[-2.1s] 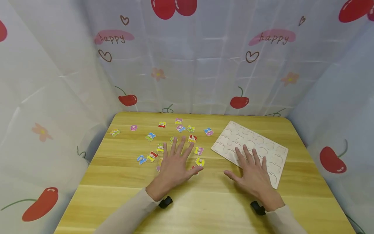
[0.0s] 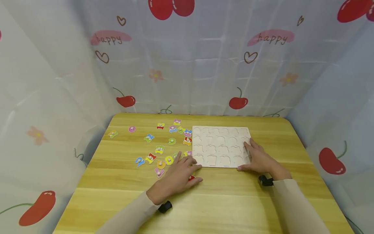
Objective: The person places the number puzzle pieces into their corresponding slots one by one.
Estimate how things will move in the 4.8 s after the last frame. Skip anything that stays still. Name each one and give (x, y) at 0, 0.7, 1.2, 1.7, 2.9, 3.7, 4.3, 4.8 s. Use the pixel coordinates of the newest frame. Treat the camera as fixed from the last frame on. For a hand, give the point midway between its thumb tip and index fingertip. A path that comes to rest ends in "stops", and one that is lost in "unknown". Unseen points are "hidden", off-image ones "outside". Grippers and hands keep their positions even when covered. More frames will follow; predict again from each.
pink number 0 piece: (132, 129) (132, 129) (132, 129) (133, 129) (162, 126) (193, 131) (197, 130) (197, 130)
left hand: (203, 173) (173, 144) (139, 127) (134, 129) (164, 126) (195, 132) (199, 131) (199, 130)

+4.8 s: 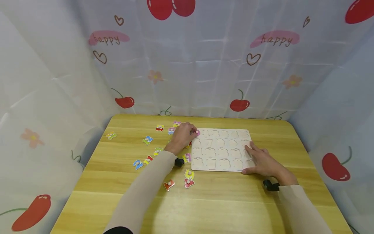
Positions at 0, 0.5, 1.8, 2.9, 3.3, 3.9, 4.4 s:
left hand: (199, 133) (186, 133) (156, 154) (150, 159) (149, 160) (170, 183) (174, 184)

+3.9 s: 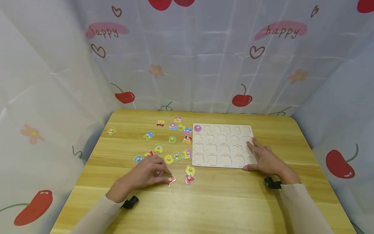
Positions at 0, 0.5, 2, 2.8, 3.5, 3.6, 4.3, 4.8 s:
orange-red number 1 piece: (171, 181) (172, 179) (207, 130) stops
left hand: (170, 179) (175, 180) (210, 129) (210, 129) (198, 128) (194, 129) (159, 146) (144, 159)

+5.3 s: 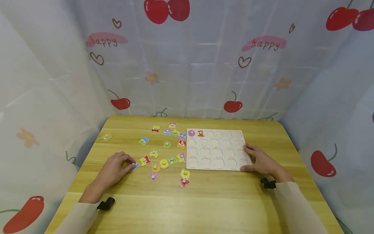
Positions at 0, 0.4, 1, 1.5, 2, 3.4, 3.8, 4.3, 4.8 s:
blue number 2 piece: (135, 166) (135, 165) (156, 148) (187, 137) (208, 134) stops
left hand: (137, 165) (137, 164) (157, 148) (188, 136) (210, 133) (214, 133) (205, 131) (181, 150) (174, 161)

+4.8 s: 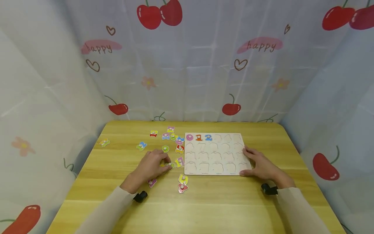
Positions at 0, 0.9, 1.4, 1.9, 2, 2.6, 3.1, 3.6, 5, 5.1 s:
green number 3 piece: (170, 165) (174, 158) (192, 147) (211, 137) (215, 137) (218, 138) stops
left hand: (172, 166) (174, 157) (193, 146) (213, 137) (215, 136) (219, 137) (221, 136) (221, 137) (211, 136) (208, 136)

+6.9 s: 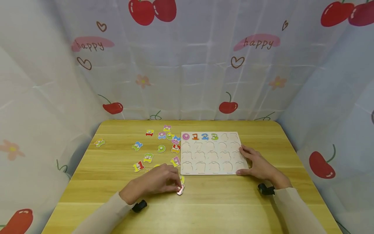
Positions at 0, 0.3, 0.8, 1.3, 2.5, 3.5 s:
red number 4 piece: (181, 189) (185, 182) (200, 159) (218, 141) (225, 136) (224, 136)
left hand: (181, 189) (185, 181) (201, 161) (219, 141) (226, 137) (211, 139)

